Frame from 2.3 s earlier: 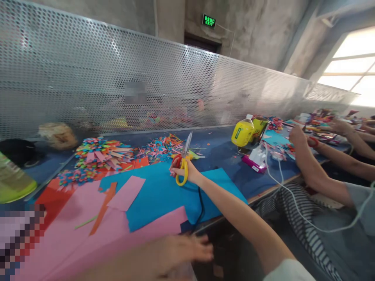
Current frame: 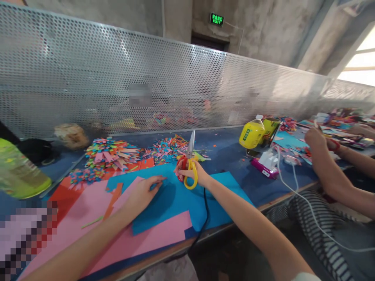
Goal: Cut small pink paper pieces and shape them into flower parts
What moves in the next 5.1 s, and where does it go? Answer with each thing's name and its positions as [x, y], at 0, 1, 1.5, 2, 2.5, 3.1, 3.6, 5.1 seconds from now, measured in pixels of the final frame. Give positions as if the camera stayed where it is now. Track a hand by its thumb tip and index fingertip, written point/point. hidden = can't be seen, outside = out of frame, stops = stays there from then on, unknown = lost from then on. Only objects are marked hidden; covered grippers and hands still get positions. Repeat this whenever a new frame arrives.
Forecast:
scissors with yellow and red handles: [189, 162] [183, 164] [181, 167] [181, 169] [182, 168] [180, 168] [179, 168] [179, 184]
small pink paper piece: [176, 171] [168, 181] [168, 182] [168, 185] [165, 183] [168, 184] [167, 185] [153, 175]
left hand: [160, 184]/[167, 179] [166, 181]/[163, 177] [165, 182]/[163, 177] [166, 182]/[165, 176] [163, 180]/[163, 175] [166, 185]/[165, 178] [168, 186]/[164, 177] [152, 176]/[152, 180]
right hand: [178, 173]/[180, 171] [170, 175]/[174, 175] [170, 186]/[173, 175] [169, 190]/[172, 177] [169, 185]/[170, 177] [168, 185]/[171, 177] [167, 185]/[171, 178] [171, 193]/[179, 189]

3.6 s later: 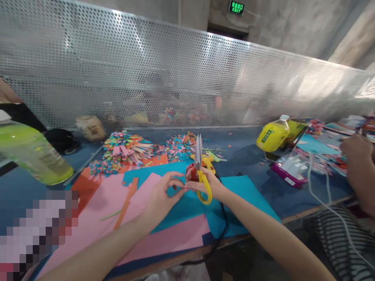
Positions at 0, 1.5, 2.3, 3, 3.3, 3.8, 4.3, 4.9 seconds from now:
scissors with yellow and red handles: [199, 169] [197, 186] stops
small pink paper piece: [186, 186] [172, 174] stops
left hand: [186, 188]/[182, 177] [171, 175]/[171, 180] [171, 176]/[171, 180] [171, 175]/[171, 177] [172, 175]/[171, 177] [172, 174]/[169, 180] [172, 175]/[172, 181] [172, 175]/[173, 181]
right hand: [187, 187]/[190, 178] [189, 194]/[196, 190] stops

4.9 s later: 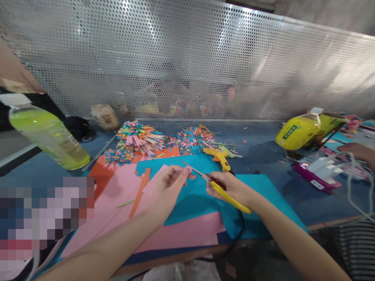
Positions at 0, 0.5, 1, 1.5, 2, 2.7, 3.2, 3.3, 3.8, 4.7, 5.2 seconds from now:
left hand: [189, 170]/[188, 176] [188, 170]/[188, 177] [187, 169]/[185, 176] [188, 169]/[186, 178] [189, 170]/[186, 177] [187, 168]/[186, 174] [187, 168]/[185, 172] [187, 168]/[185, 172] [185, 167]/[184, 171] [182, 165]/[183, 167] [186, 167]/[186, 171]
right hand: [206, 190]/[212, 190] [206, 191]/[211, 190] [205, 190]/[210, 189] [205, 191]/[211, 190] [205, 190]/[214, 189] [207, 190]/[218, 190] [207, 190]/[218, 191] [207, 190]/[218, 191] [207, 189]/[220, 190] stops

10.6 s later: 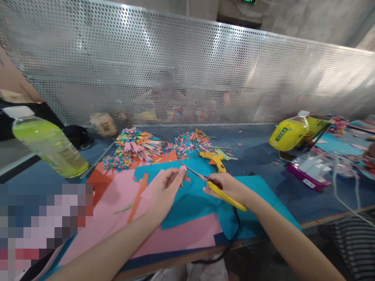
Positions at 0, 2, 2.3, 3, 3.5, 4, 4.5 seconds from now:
scissors with yellow and red handles: [210, 183] [237, 164] [232, 165] [204, 180] [210, 175] [210, 174] [213, 172]
small pink paper piece: [183, 169] hidden hidden [190, 185] [193, 185] [196, 193] [195, 190]
right hand: [203, 190]/[215, 191] [226, 162]/[223, 160] [218, 165]/[218, 166] [188, 192]/[192, 179] [196, 193]/[200, 180] [198, 191]/[198, 184] [199, 192]/[199, 185]

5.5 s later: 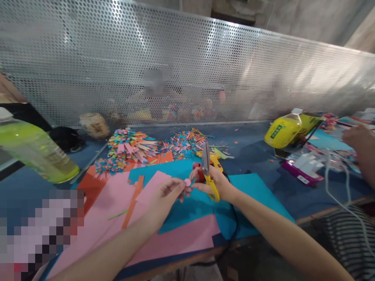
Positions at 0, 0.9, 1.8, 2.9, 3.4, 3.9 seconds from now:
small pink paper piece: [187, 183] [190, 189] [193, 191] [191, 187] stops
left hand: [186, 183]/[188, 188] [191, 191]/[189, 191] [196, 193]/[194, 194] [192, 190]/[192, 192] stops

